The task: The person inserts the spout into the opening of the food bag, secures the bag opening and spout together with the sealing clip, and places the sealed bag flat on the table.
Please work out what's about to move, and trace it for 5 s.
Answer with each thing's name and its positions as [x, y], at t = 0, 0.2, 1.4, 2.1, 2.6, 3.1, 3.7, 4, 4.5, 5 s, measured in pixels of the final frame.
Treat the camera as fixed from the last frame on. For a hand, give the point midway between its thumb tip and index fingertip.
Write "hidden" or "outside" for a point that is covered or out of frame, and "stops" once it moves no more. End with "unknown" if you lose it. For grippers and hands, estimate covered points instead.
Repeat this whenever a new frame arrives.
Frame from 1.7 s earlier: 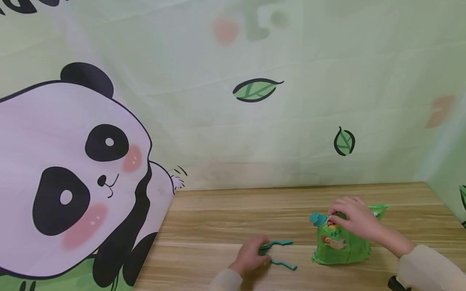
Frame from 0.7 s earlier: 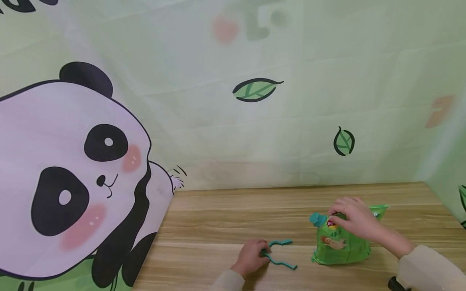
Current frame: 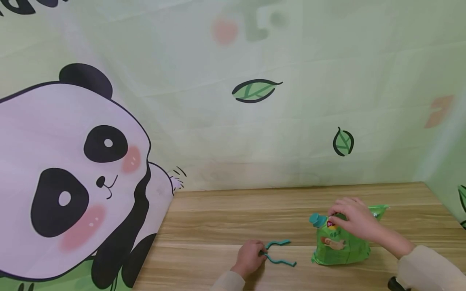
teal sealing clip: [276, 252] [276, 252] [289, 239] [302, 233] [309, 232] [315, 229] [318, 228] [319, 228] [321, 229] [323, 230]
left hand: [261, 248] [261, 248] [275, 237] [287, 233] [292, 230] [295, 228] [299, 227] [299, 226] [301, 226] [305, 226]

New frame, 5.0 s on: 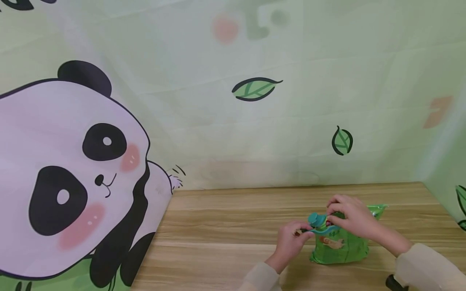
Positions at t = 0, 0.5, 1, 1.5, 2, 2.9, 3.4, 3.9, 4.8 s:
left hand: [305, 225] [305, 225] [303, 223] [304, 216] stops

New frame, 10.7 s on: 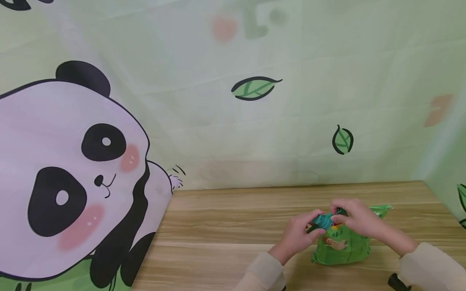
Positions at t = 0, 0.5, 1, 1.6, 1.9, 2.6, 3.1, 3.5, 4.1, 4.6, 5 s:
right hand: [322, 213] [319, 213] [319, 212] [319, 213] [320, 211] [325, 213] [326, 214] [326, 214] [332, 208] stops

